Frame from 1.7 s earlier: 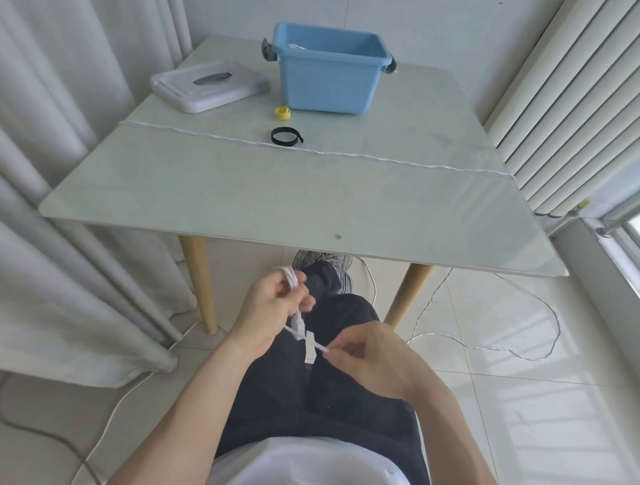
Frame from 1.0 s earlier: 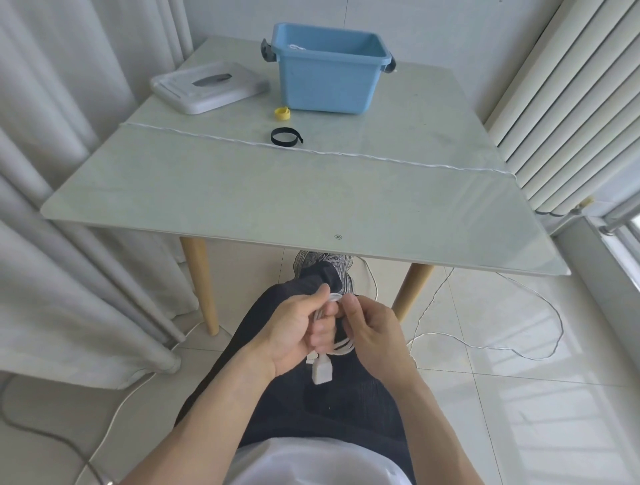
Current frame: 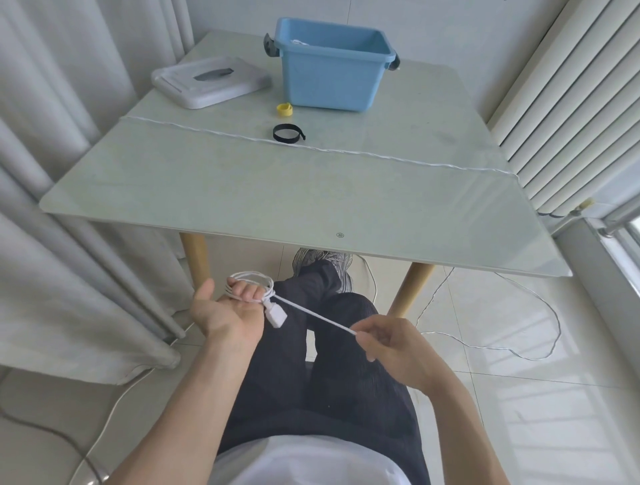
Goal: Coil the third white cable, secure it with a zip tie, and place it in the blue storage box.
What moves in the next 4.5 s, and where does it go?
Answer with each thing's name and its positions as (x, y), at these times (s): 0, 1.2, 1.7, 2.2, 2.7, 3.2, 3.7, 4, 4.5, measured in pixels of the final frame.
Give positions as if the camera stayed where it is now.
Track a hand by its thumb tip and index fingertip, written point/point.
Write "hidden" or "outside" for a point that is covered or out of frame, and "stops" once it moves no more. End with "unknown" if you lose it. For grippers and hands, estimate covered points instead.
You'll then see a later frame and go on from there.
white power cable: (256, 292) (322, 318) (288, 284) (317, 306) (337, 319) (371, 210) (332, 136) (310, 111) (251, 58)
left hand: (217, 283)/(230, 284) (311, 277)/(299, 305) (241, 268)/(255, 279) (321, 293)/(321, 313) (345, 253)/(345, 293) (382, 176)/(378, 197) (324, 90)/(324, 118) (299, 77)/(301, 94) (253, 60)/(253, 81)
right hand: (358, 330)/(354, 337) (354, 297)/(364, 316) (341, 324)/(330, 331) (320, 318)/(322, 317) (335, 272)/(336, 275) (389, 165)/(394, 189) (346, 92)/(337, 125) (327, 74)/(313, 111) (293, 127)/(298, 121)

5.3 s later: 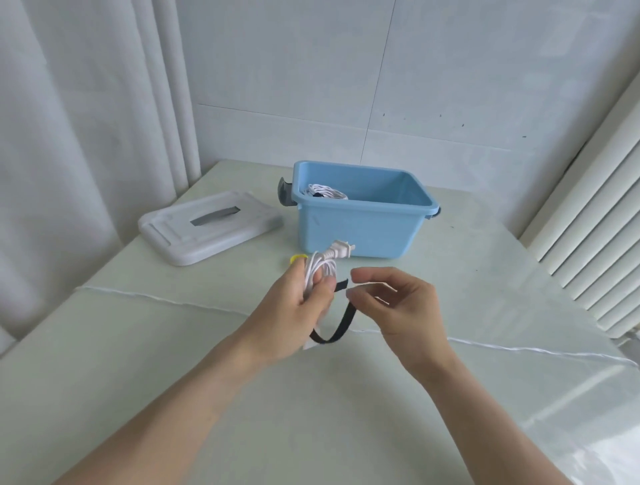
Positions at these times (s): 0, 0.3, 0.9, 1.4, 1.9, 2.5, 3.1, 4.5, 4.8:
white power cable: (320, 270) (313, 269) (311, 270) (323, 281) (320, 284) (337, 296) (341, 298) (344, 296) (347, 290)
black cable tie strap: (340, 325) (314, 337) (332, 310) (339, 302) (343, 313) (347, 304) (380, 334) (372, 336) (374, 333)
left hand: (334, 273)/(320, 290) (328, 268)/(312, 287) (322, 269)/(313, 287) (332, 279)/(331, 290) (322, 280)/(326, 294) (340, 298)/(354, 293) (355, 300)/(341, 287) (348, 297)/(360, 283) (343, 294)/(359, 271)
right hand: (351, 292)/(351, 280) (397, 299)/(367, 282) (330, 297)/(336, 321) (342, 306)/(341, 297) (346, 301)/(346, 322) (353, 294)/(345, 313) (350, 296)/(347, 308) (342, 301)/(346, 304) (345, 292)/(346, 298)

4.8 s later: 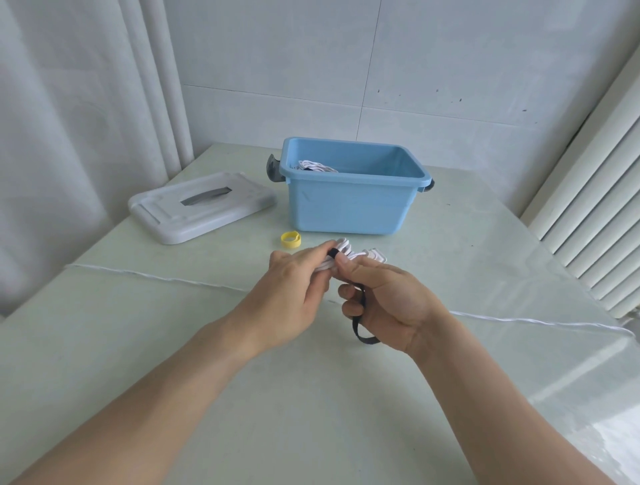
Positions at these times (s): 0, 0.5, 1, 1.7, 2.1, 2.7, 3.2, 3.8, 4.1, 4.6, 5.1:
white power cable: (334, 260) (336, 259) (334, 281) (334, 267) (330, 284) (312, 266) (333, 290) (348, 300) (347, 302) (348, 304) (347, 294)
black cable tie strap: (360, 300) (364, 298) (333, 263) (329, 256) (329, 261) (336, 273) (352, 288) (355, 280) (364, 269) (353, 267) (357, 260)
left hand: (329, 264)/(346, 241) (333, 255)/(347, 247) (328, 261)/(342, 287) (325, 257)/(337, 244) (324, 262)/(328, 260) (315, 267)/(312, 265) (331, 285)/(340, 291) (335, 285)/(322, 304) (347, 280)/(343, 299) (331, 282)/(334, 284) (332, 264)/(338, 249)
right hand: (331, 261)/(333, 267) (333, 266)/(335, 276) (344, 273)/(355, 294) (336, 267)/(336, 281) (333, 271)/(335, 289) (336, 278)/(331, 281) (354, 289)/(343, 290) (352, 273)/(349, 278) (347, 267)/(349, 274) (342, 261)/(346, 273) (347, 257)/(341, 269)

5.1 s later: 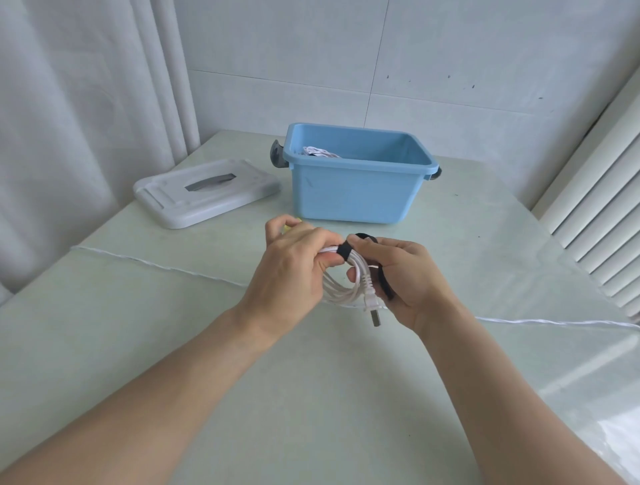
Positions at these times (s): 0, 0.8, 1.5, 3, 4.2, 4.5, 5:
white power cable: (347, 280) (345, 280) (332, 277) (331, 305) (331, 273) (328, 279) (324, 280)
black cable tie strap: (358, 246) (341, 254) (331, 266) (344, 261) (324, 238) (323, 254) (321, 266)
left hand: (333, 250)/(339, 235) (335, 252)/(336, 247) (332, 254)/(318, 255) (329, 257)/(341, 269) (335, 251)/(328, 253) (341, 250)/(326, 262) (328, 248)/(330, 269)
right hand: (348, 243)/(342, 255) (347, 250)/(351, 254) (357, 246)/(350, 240) (343, 248)/(336, 256) (330, 264)/(336, 261) (333, 268)/(335, 263) (328, 269)/(326, 259)

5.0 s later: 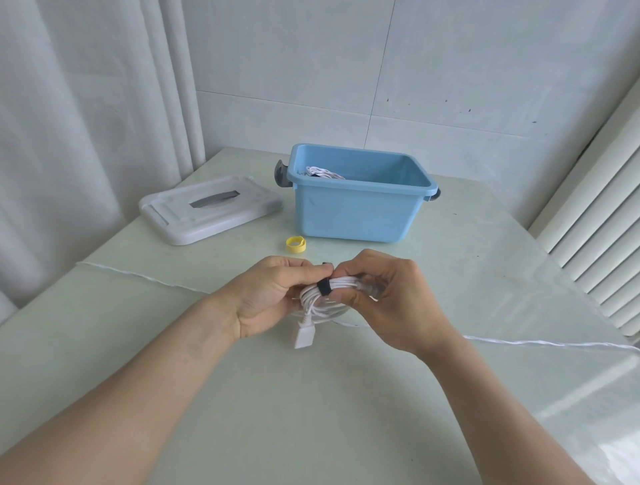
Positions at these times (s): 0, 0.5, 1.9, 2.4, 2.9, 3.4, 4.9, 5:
white power cable: (327, 300) (332, 288) (330, 285) (333, 305) (340, 297) (333, 300) (330, 302) (328, 300)
black cable tie strap: (324, 286) (327, 272) (338, 289) (341, 285) (337, 259) (329, 281) (329, 275) (328, 271)
left hand: (331, 269)/(332, 289) (331, 253)/(334, 264) (325, 251)/(327, 278) (336, 265)/(338, 296) (348, 276)/(332, 300) (328, 261)/(339, 292) (328, 257)/(328, 287) (327, 254)/(330, 285)
right hand: (331, 290)/(329, 279) (338, 275)/(333, 264) (326, 273)/(322, 301) (342, 271)/(328, 288) (350, 264)/(333, 275) (346, 280)/(335, 275) (324, 285)/(338, 280) (322, 282)/(338, 281)

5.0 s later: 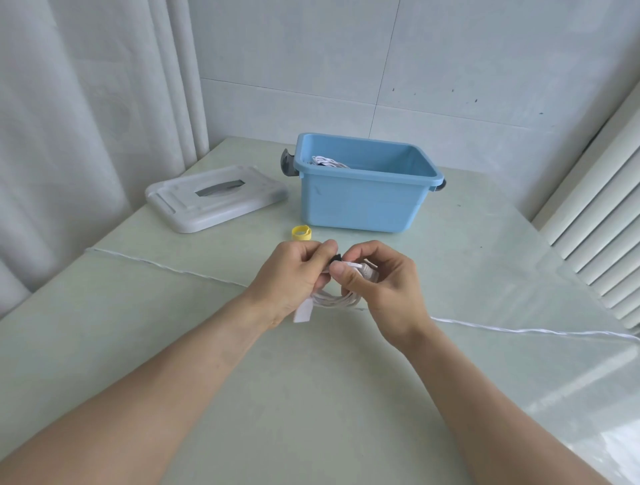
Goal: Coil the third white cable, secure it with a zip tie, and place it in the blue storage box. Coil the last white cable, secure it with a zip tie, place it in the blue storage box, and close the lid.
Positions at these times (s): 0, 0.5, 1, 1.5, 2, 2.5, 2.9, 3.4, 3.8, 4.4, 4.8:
white power cable: (336, 287) (341, 298) (337, 262) (381, 155) hidden hidden hidden hidden hidden hidden hidden
black cable tie strap: (336, 259) (346, 277) (329, 239) (372, 139) hidden hidden hidden hidden hidden hidden hidden
white power cable: (358, 309) (358, 309) (358, 309) (358, 309) (358, 309) (343, 307) (374, 360) outside outside outside hidden
left hand: (335, 242)/(337, 273) (352, 266)/(354, 287) (321, 221)/(335, 218) (294, 258)/(321, 265) (303, 272)/(320, 284) (310, 294)/(299, 310) (166, 310)/(157, 312) (387, 452)/outside outside outside outside
right hand: (330, 270)/(346, 268) (335, 291)/(349, 278) (337, 239)/(337, 234) (384, 132)/(381, 149) (332, 242)/(333, 241) (362, 293)/(366, 298) (553, 338)/(551, 344) (420, 445)/(396, 375) (536, 474)/outside outside outside

